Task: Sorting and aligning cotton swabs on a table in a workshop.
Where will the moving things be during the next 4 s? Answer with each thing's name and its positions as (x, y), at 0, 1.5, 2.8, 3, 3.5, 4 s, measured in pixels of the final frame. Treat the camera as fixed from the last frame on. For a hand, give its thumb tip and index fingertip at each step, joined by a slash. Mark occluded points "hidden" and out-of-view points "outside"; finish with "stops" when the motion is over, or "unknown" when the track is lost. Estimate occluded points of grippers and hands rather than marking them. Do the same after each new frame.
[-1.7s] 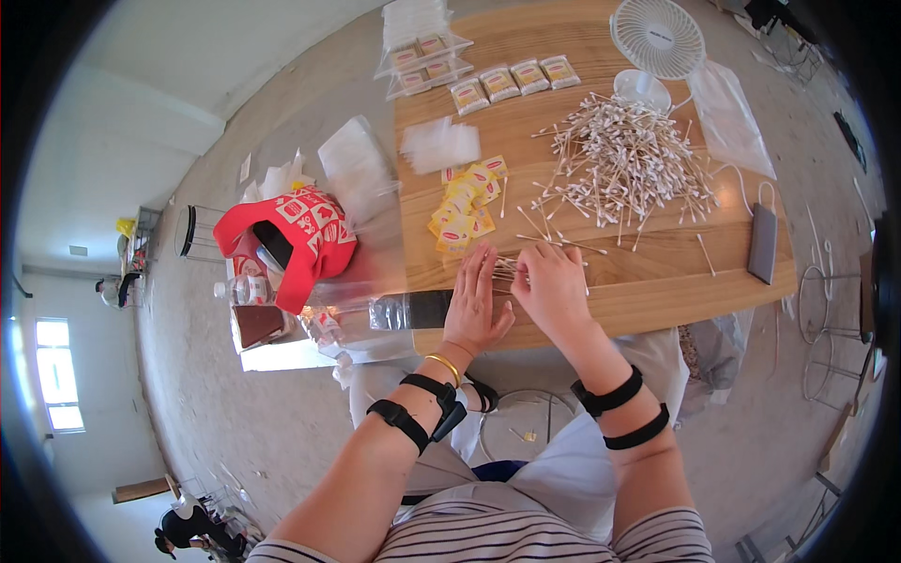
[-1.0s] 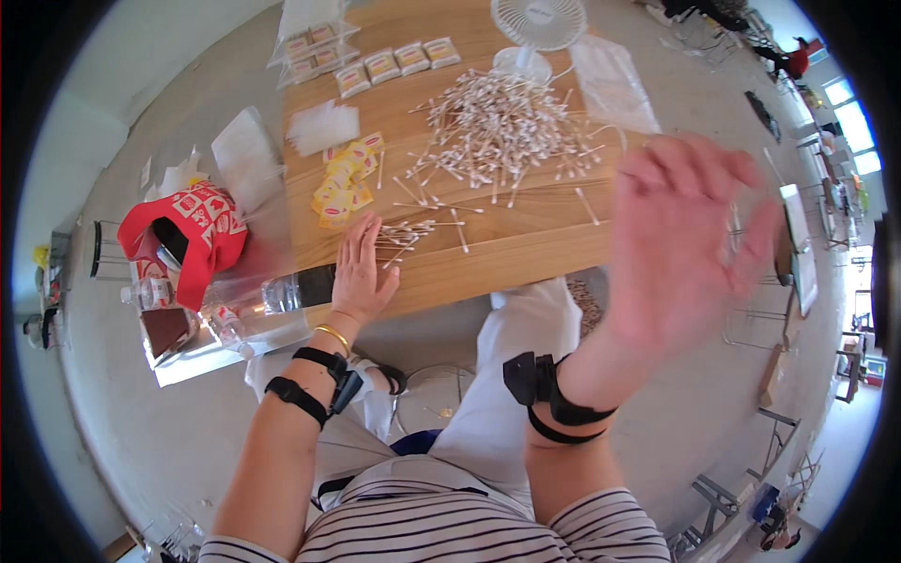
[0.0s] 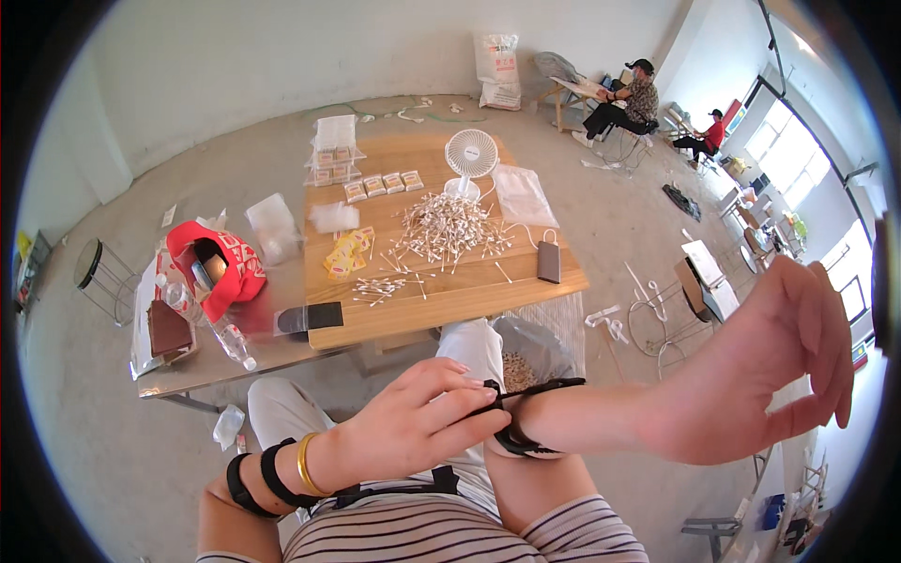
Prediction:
left hand: (472, 426)/(501, 413) (497, 424)/(496, 401) (340, 295)/(335, 295) (341, 292)/(337, 295) (338, 238)/(336, 241) (374, 254)/(375, 240)
right hand: (829, 403)/(814, 438) (709, 139)/(690, 110) (465, 206)/(457, 213) (433, 228)/(427, 235) (306, 355)/(300, 336) (303, 334)/(301, 323)

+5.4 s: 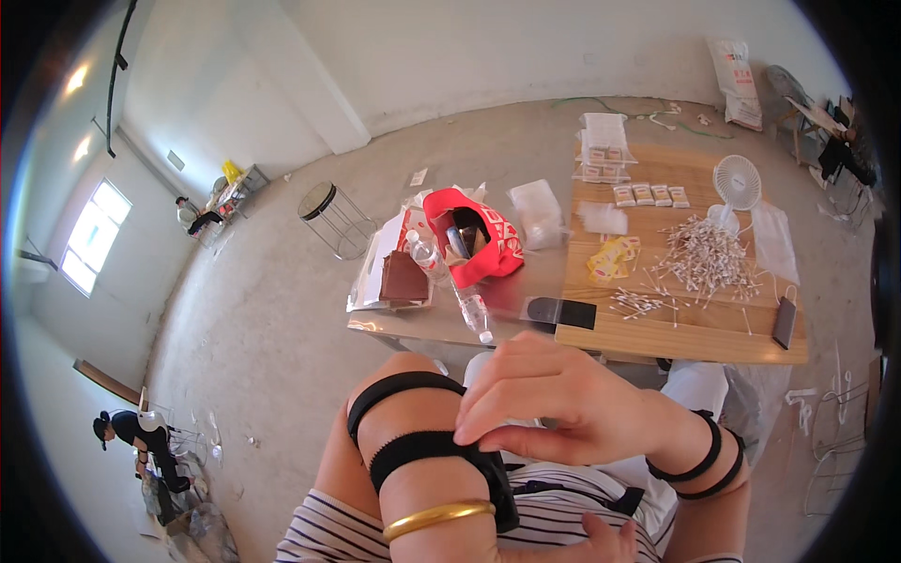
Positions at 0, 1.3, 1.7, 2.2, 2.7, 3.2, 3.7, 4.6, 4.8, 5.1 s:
right hand: (490, 446)/(469, 437) (515, 476)/(510, 471) (492, 458)/(481, 439) (505, 400)/(485, 389) (546, 342)/(547, 318) (539, 348)/(554, 318) (544, 346)/(556, 316) (680, 321)/(675, 320) (664, 328)/(661, 325) (658, 330)/(660, 319)

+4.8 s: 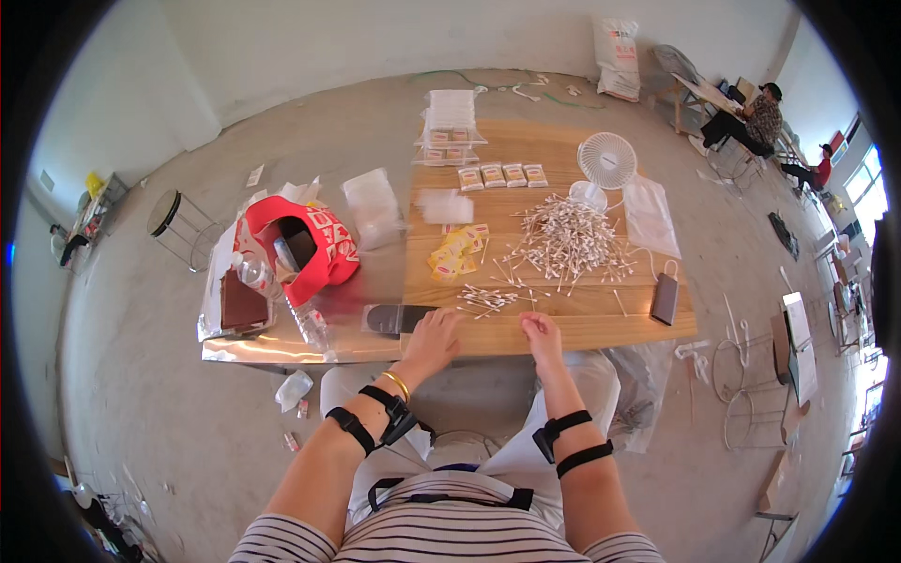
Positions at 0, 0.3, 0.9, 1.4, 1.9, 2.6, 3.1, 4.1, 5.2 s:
left hand: (457, 342)/(459, 318) (479, 334)/(481, 294) (475, 320)/(483, 303) (475, 321)/(486, 308) (475, 329)/(485, 304) (475, 328)/(478, 294) (484, 326)/(486, 294) (477, 327)/(477, 298) (479, 331)/(477, 300)
right hand: (524, 318)/(521, 315) (518, 319)/(519, 309) (509, 316)/(510, 310) (522, 319)/(522, 315) (506, 309)/(508, 303) (495, 305)/(496, 297) (499, 306)/(496, 296) (511, 296)/(515, 292) (475, 297)/(472, 286)

